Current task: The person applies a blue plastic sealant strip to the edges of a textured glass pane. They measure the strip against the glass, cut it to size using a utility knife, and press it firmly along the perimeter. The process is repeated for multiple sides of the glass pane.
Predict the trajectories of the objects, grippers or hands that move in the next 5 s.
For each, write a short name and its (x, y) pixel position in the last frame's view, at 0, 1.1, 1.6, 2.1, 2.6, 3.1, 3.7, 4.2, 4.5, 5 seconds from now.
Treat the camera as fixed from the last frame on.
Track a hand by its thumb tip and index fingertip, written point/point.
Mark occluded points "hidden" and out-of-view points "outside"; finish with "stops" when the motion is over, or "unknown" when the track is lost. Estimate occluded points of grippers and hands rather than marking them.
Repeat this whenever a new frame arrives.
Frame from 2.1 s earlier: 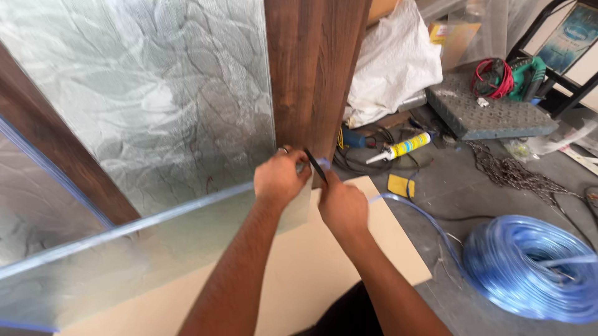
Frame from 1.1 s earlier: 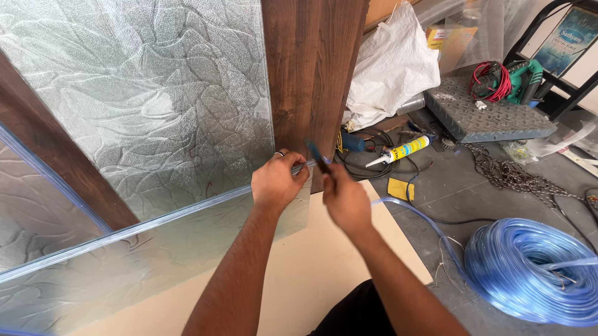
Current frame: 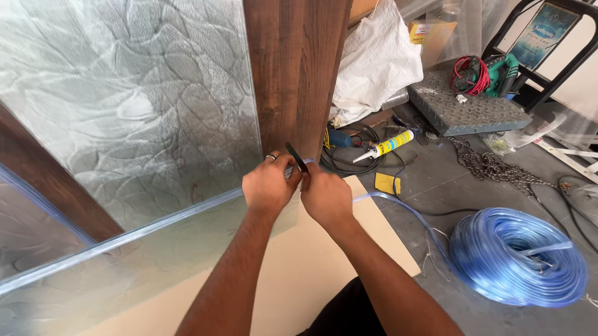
blue plastic sealant strip: (366, 195) (371, 190) (372, 197) (374, 195) (335, 203) (336, 201) (353, 194) (351, 196) (347, 197) (347, 200)
dark utility knife blade: (296, 158) (304, 168) (303, 163) (309, 165) (311, 151) (309, 147) (317, 163) (319, 152) (315, 152) (312, 158)
left hand: (299, 169)/(291, 164) (297, 168)/(290, 163) (298, 169)/(292, 163) (296, 168)/(292, 162) (298, 172)/(294, 163) (295, 185)/(290, 167) (295, 187)/(296, 160) (289, 182)/(291, 165) stops
right hand: (306, 177)/(309, 170) (312, 185)/(315, 177) (310, 177)/(314, 174) (317, 178)/(318, 174) (312, 167)/(314, 161) (313, 165)/(313, 160) (311, 175)/(313, 176) (313, 168)/(307, 164) (310, 165)/(305, 162) (306, 169)/(301, 169)

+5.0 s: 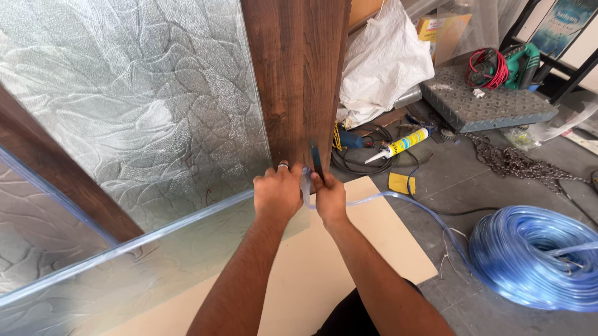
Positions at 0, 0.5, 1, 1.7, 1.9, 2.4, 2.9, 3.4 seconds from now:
textured glass pane: (159, 271) (155, 276) (156, 276) (152, 273) (144, 233) (207, 167) (231, 189) (175, 241)
blue plastic sealant strip: (355, 203) (359, 201) (359, 203) (369, 209) (341, 193) outside (41, 43) (15, 80)
dark utility knife blade: (318, 163) (332, 171) (340, 261) stops
left hand: (294, 189)/(294, 174) (294, 192)/(296, 171) (239, 220)/(226, 197) (114, 275)/(86, 271) (70, 266)/(22, 268) (151, 244)/(150, 248) (200, 243)/(194, 245) (62, 200)/outside
right hand: (313, 172)/(309, 172) (325, 185)/(318, 184) (315, 208)/(337, 188) (299, 188)/(307, 175) (293, 124)/(303, 111) outside (67, 75)/(64, 27) (49, 112)/(34, 63)

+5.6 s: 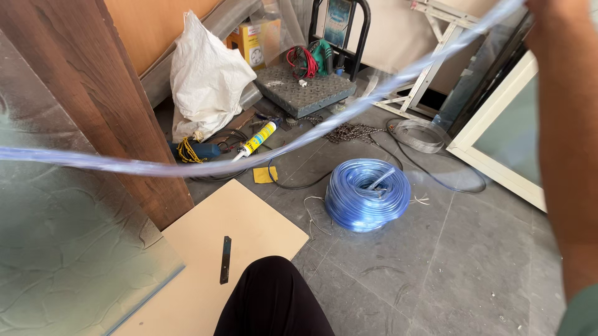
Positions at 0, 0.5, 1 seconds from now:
blue plastic sealant strip: (271, 156) (185, 246) outside
right hand: outside (405, 15)/outside outside

